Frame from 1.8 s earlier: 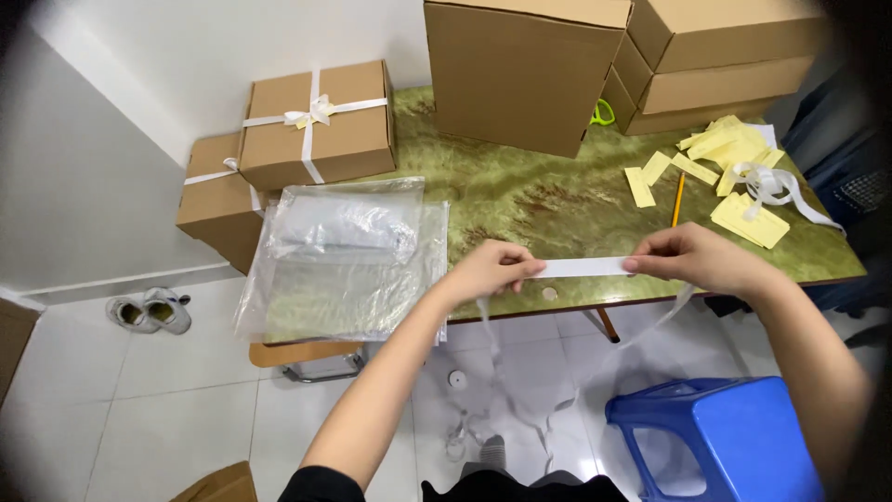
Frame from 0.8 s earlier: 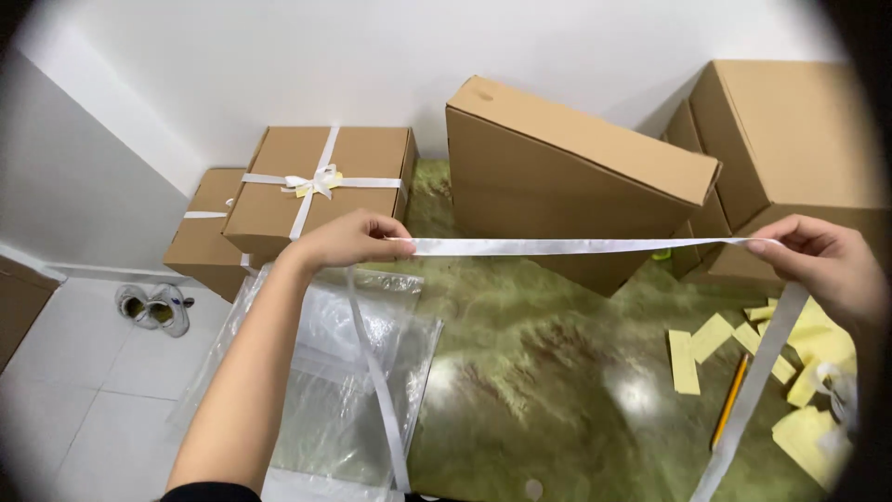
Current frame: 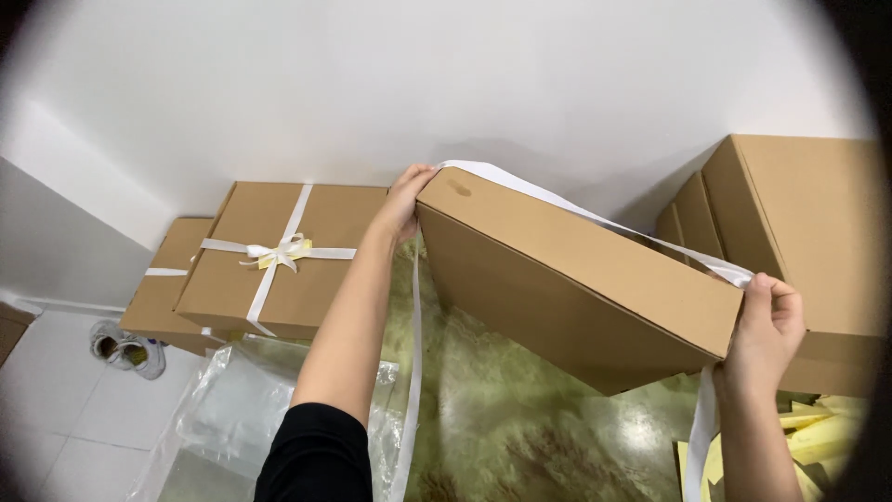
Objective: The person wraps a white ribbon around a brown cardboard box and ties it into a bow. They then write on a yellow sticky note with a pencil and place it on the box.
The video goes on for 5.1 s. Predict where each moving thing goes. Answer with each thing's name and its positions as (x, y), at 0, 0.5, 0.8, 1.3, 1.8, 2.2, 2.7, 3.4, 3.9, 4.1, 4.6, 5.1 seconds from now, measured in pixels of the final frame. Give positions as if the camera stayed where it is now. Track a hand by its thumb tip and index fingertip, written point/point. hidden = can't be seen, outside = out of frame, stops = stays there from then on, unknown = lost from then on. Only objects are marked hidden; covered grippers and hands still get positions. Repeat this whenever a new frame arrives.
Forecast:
long white ribbon: (585, 213) (592, 280) (597, 299) (390, 463) outside (428, 497) (489, 478) (538, 475) (515, 463) (519, 461) (541, 489) outside
brown cardboard box: (569, 286) (585, 346) (594, 365) (590, 381) stops
left hand: (437, 169)/(433, 175) (406, 260)/(404, 269) (410, 290)/(413, 294) (403, 333)/(410, 324) (397, 395)/(406, 376) (415, 446)/(426, 440) outside/(506, 494) (546, 492)/(540, 494) (532, 489)/(538, 488) (533, 499)/(539, 487) (510, 496)/(524, 469) outside
right hand: (762, 277)/(757, 286) (783, 307)/(775, 318) (786, 308)/(784, 315) (709, 366)/(712, 362) (709, 432)/(713, 424) outside/(663, 499) outside/(535, 488) outside (516, 496)/(517, 476) (529, 483)/(525, 472) outside (540, 486)/(569, 475)

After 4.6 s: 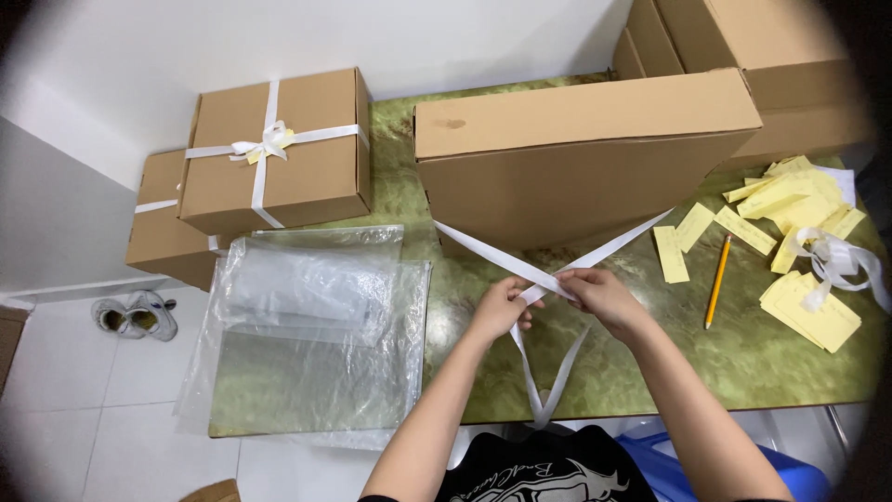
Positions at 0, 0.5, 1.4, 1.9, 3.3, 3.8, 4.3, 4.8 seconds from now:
long white ribbon: (549, 283) (550, 286) (547, 281) (536, 285) (564, 237) (556, 223) (552, 223) (548, 234)
left hand: (524, 302)/(532, 284) (516, 317)/(544, 305) outside (553, 177)/(535, 222) (563, 93)/(550, 100) (566, 99)/(544, 99) (588, 99)/(569, 103) (588, 193)/(579, 109)
right hand: (564, 285)/(552, 286) (548, 278)/(571, 274) (554, 286)/(565, 301) (554, 284)/(558, 294) (566, 279)/(562, 277) (534, 249)/(529, 252) (527, 247)/(523, 252) (529, 255)/(525, 257)

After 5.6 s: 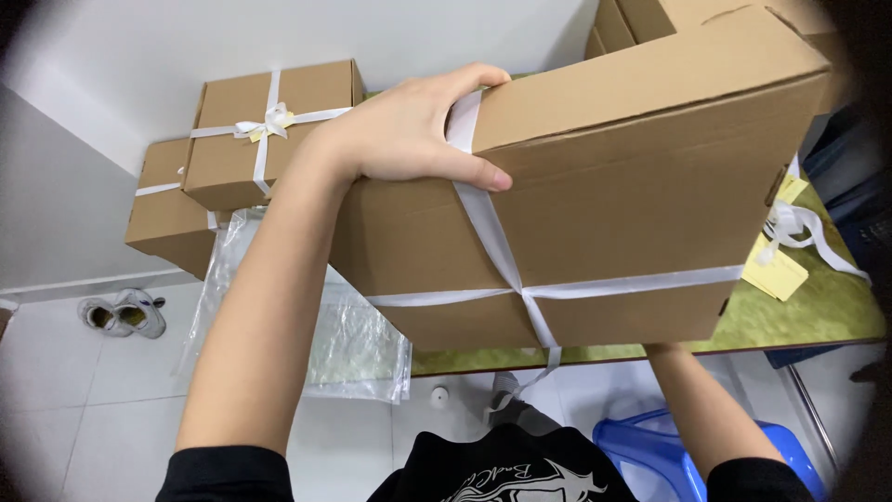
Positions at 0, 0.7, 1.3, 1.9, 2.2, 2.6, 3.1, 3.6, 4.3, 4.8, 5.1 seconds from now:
long white ribbon: (521, 290) (495, 395) (580, 197) (571, 105) (494, 122) (512, 243) (542, 267) stops
brown cardboard box: (564, 209) (550, 330) (549, 285) (528, 170) (506, 168) (525, 276) (535, 288) stops
left hand: (503, 184)/(511, 102) (530, 380)/(564, 236) (531, 332)/(544, 260) (522, 220)/(539, 130) (497, 236)/(510, 158) (514, 342)/(540, 304) (544, 368)/(558, 357) (532, 377)/(533, 347) (534, 379)/(545, 350) (495, 320)/(483, 292) (428, 282)/(411, 261)
right hand: (587, 310)/(587, 305) (640, 202)/(617, 185) (606, 141)/(586, 128) (653, 36)/(643, 20) (612, 60)/(602, 41) (593, 207)/(584, 184) (567, 378)/(559, 360) (529, 437)/(546, 400) (574, 383)/(575, 381) (541, 297)/(549, 288) (535, 303)/(550, 292)

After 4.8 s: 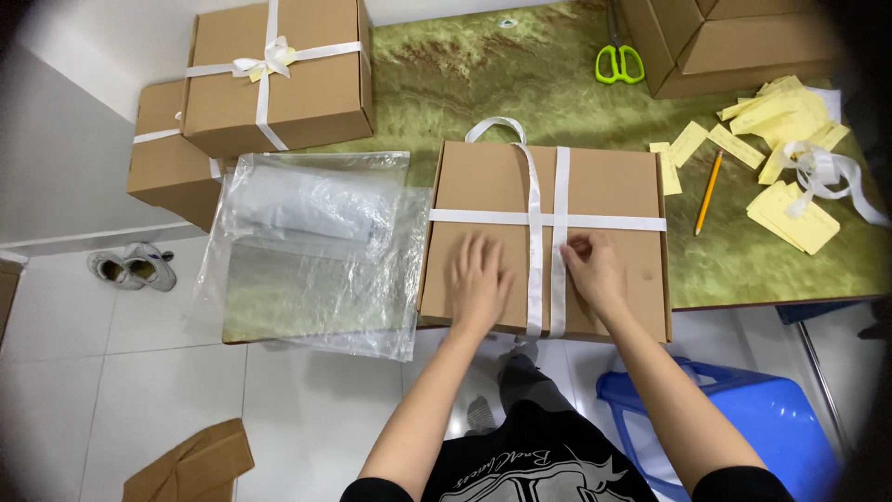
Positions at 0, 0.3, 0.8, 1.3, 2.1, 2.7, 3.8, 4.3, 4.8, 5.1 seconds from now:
left hand: (512, 273)/(501, 244) (442, 235)/(424, 213) (444, 244)/(436, 218) (557, 266)/(542, 246) (557, 242)/(551, 239) (554, 224)/(551, 220) (583, 217)/(576, 218) (578, 216)/(572, 222) (571, 220)/(566, 225) (555, 215)/(552, 218)
right hand: (560, 249)/(569, 241) (553, 256)/(569, 245) (565, 255)/(574, 255) (572, 264)/(569, 262) (553, 260)/(550, 266) (594, 237)/(586, 243) (559, 254)/(565, 250) (560, 258)/(568, 255) (541, 277)/(546, 275) (587, 264)/(586, 281)

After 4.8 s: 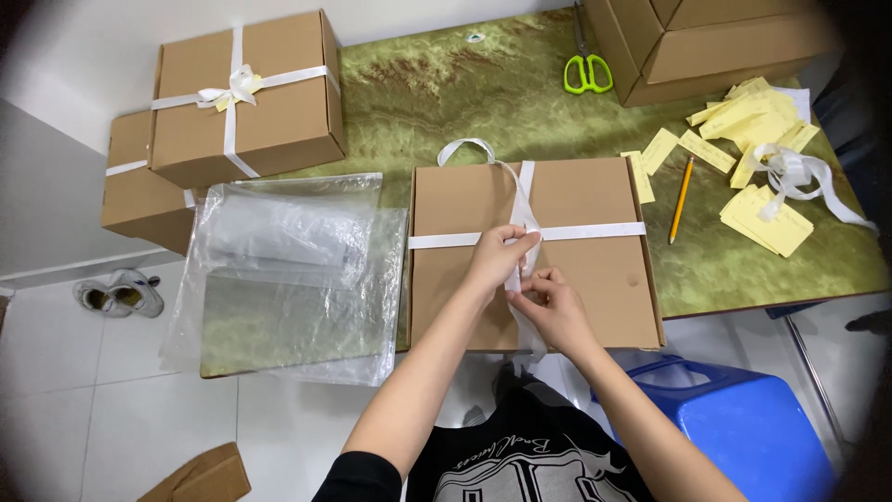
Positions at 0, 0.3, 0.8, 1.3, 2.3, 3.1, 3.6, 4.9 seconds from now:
long white ribbon: (530, 234) (522, 238) (520, 241) (555, 241) (538, 237) (541, 245) (542, 235) (519, 220)
left hand: (538, 237)/(534, 242) (523, 232)/(521, 234) (474, 203)/(475, 206) (293, 200)/(297, 198) (536, 237)/(537, 235) (539, 245)/(541, 246) (537, 237)/(537, 233) (485, 220)/(478, 224)
right hand: (509, 298)/(515, 295) (550, 286)/(550, 303) (688, 269)/(746, 274) (710, 186)/(728, 194) (753, 296)/(783, 298) outside (560, 244)/(551, 223) (564, 230)/(566, 240)

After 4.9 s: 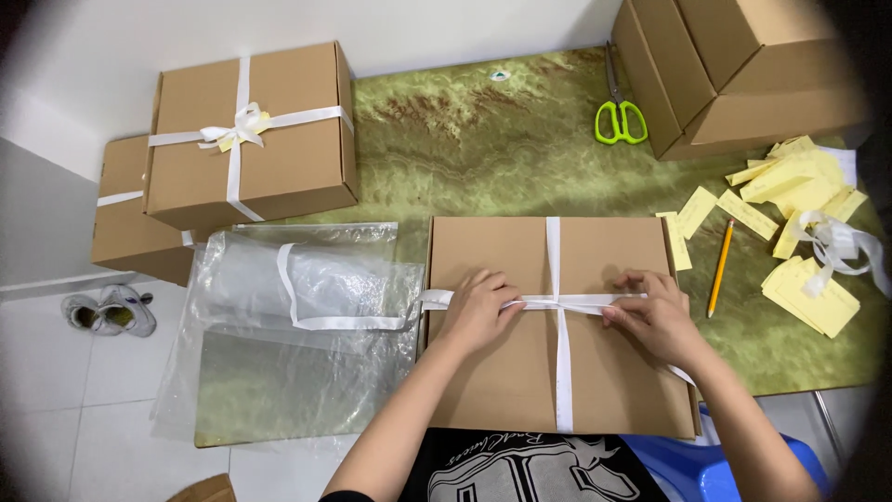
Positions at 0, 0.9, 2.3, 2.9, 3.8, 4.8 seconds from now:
long white ribbon: (557, 301) (575, 301) (572, 313) (560, 307) (555, 299) (564, 299)
left hand: (521, 304)/(513, 307) (465, 300)/(455, 303) (449, 298)/(442, 300) (470, 280)/(464, 265) (503, 287)/(499, 287) (503, 261)/(493, 276)
right hand: (606, 314)/(606, 322) (646, 316)/(638, 319) (638, 313)/(662, 343) (574, 317)/(595, 338) (623, 314)/(634, 333) (616, 291)/(626, 319)

